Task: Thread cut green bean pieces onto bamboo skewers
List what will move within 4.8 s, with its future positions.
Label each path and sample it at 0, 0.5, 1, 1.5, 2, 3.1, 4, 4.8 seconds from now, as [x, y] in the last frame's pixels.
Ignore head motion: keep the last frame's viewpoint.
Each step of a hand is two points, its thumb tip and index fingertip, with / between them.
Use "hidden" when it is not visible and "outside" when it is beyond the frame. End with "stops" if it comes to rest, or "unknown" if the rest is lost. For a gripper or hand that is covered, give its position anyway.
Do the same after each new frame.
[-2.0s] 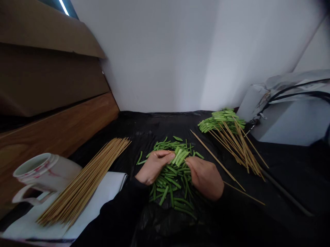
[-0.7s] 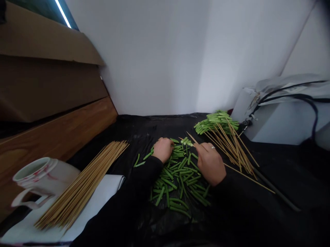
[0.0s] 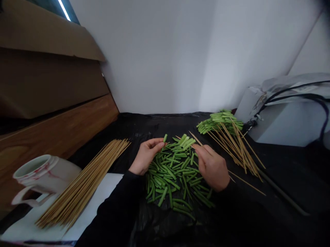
bamboo skewer loaded with green beans: [212, 161] [206, 166] [209, 166] [208, 166] [209, 168] [208, 170] [210, 166] [211, 165]
green bean piece: [165, 139] [163, 144] [166, 145] [166, 145] [168, 146] [171, 148] [174, 146] [174, 144]
left hand: [166, 143]/[166, 140] [164, 146]/[166, 142] [166, 147]/[168, 144] [166, 148]/[167, 145] [167, 149]/[168, 146] [170, 151]/[171, 148] [172, 155]/[172, 153] [178, 168]/[176, 168]
right hand: [199, 154]/[192, 146] [190, 160]/[185, 157] [192, 160]/[186, 156] [192, 160]/[186, 156] [192, 161]/[186, 158] [190, 162]/[184, 161] [193, 158]/[188, 155] [194, 157]/[189, 154]

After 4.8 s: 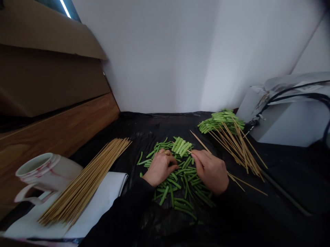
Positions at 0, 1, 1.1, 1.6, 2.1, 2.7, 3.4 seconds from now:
bamboo skewer loaded with green beans: [212, 164] [209, 166] [209, 166] [210, 167] [210, 167] [209, 168] [209, 169]
green bean piece: hidden [166, 143] [166, 143] [167, 144] [168, 145] [169, 146] [170, 149]
left hand: [179, 167]/[177, 167] [167, 146]/[169, 143] [168, 146]/[169, 143] [168, 147]/[169, 144] [168, 148]/[168, 145] [169, 148]/[169, 145] [171, 150]/[171, 148]
right hand: [195, 156]/[190, 153] [192, 159]/[187, 156] [192, 159]/[187, 156] [192, 159]/[187, 157] [192, 160]/[186, 157] [192, 160]/[186, 158] [191, 161]/[186, 160]

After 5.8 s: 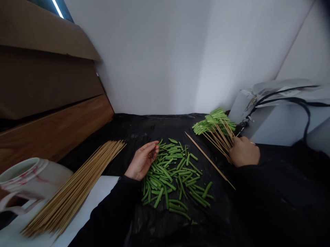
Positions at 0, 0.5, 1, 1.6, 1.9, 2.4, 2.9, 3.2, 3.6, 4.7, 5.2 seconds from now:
bare bamboo skewer: [209, 159] [208, 158] [213, 155] [191, 152] [209, 149] [211, 158] [209, 157] [208, 157] [209, 156] [185, 164] [196, 159]
green bean piece: hidden hidden hidden hidden hidden hidden hidden hidden hidden [172, 157] [155, 142]
left hand: [157, 145]/[158, 142] [158, 146]/[160, 143] [159, 146]/[160, 143] [157, 144]/[158, 142] [166, 150]/[166, 143] [172, 155]/[173, 152] [191, 179]/[196, 171] [213, 227]/[215, 201] [193, 180]/[193, 181] [178, 162]/[178, 157] [158, 145]/[159, 140]
right hand: [234, 144]/[233, 140] [204, 155]/[209, 156] [209, 152]/[211, 155] [197, 154]/[190, 152] [202, 150]/[199, 148] [198, 154]/[201, 157] [198, 153]/[201, 157] [198, 152]/[201, 158] [199, 152]/[202, 156] [184, 165]/[182, 161] [192, 158]/[186, 153]

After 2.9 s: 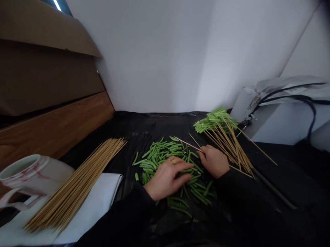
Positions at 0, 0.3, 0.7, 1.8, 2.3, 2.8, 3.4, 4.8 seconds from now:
bare bamboo skewer: [210, 155] [210, 156] [211, 154] [188, 162] [200, 157] [210, 164] [214, 166] [213, 169]
green bean piece: hidden hidden hidden [173, 155] [156, 140] [170, 150] [168, 148] [170, 150]
left hand: [193, 178]/[198, 169] [214, 226]/[216, 200] [195, 178]/[195, 179] [180, 160]/[179, 155] [159, 142]/[161, 138] [172, 151]/[175, 148] [170, 150]/[173, 145] [172, 152]/[173, 151]
right hand: [199, 152]/[202, 156] [199, 151]/[202, 156] [201, 150]/[203, 154] [185, 163]/[183, 160] [193, 156]/[188, 151] [190, 159]/[185, 153] [192, 160]/[185, 155] [191, 161]/[186, 160]

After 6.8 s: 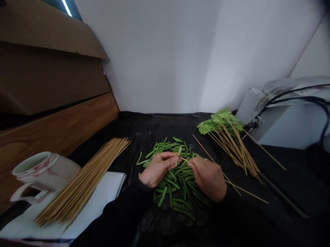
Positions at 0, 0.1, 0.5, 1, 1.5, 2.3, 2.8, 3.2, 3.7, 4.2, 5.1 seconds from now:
bare bamboo skewer: [217, 176] [216, 177] [221, 170] [223, 174] [223, 173] [212, 171] [218, 175] [220, 175] [222, 176] [223, 177] [223, 180]
green bean piece: [179, 153] [179, 153] [186, 160] [184, 157] [176, 150] [185, 158] [172, 150] [171, 149] [172, 149] [172, 149] [176, 153]
left hand: [180, 158]/[180, 157] [179, 158]/[180, 157] [188, 165]/[188, 162] [186, 161]/[185, 157] [176, 153]/[177, 150] [182, 159]/[183, 153] [170, 149]/[172, 146] [171, 150]/[171, 145] [171, 150]/[171, 145] [173, 152]/[172, 145] [176, 152]/[176, 149]
right hand: [191, 163]/[191, 169] [191, 164]/[190, 170] [192, 162]/[191, 169] [191, 162]/[190, 168] [194, 159]/[191, 156] [189, 163]/[188, 163] [192, 164]/[186, 159] stops

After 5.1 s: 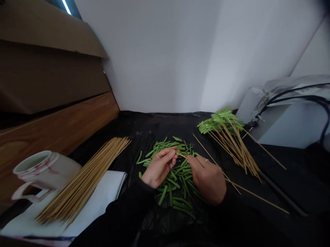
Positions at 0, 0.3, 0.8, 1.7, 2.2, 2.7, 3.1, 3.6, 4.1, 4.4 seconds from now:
bare bamboo skewer: [223, 179] [218, 177] [221, 181] [224, 181] [244, 171] [237, 171] [224, 171] [225, 167] [217, 165] [204, 168]
green bean piece: [176, 152] [171, 149] [173, 150] [159, 141] hidden hidden hidden hidden hidden hidden
left hand: [176, 151]/[176, 148] [172, 149]/[172, 148] [175, 151]/[175, 151] [159, 142]/[159, 141] [169, 147]/[172, 145] [178, 159]/[181, 155] [179, 161]/[184, 158] [180, 164]/[184, 161] [180, 165]/[185, 161] [182, 161]/[183, 160]
right hand: [192, 163]/[186, 158] [193, 164]/[187, 160] [194, 167]/[187, 163] [196, 164]/[191, 161] [213, 153]/[215, 157] [209, 155]/[211, 158] [199, 162]/[202, 164] [202, 156]/[203, 156] [198, 156]/[196, 156] [186, 162]/[184, 157]

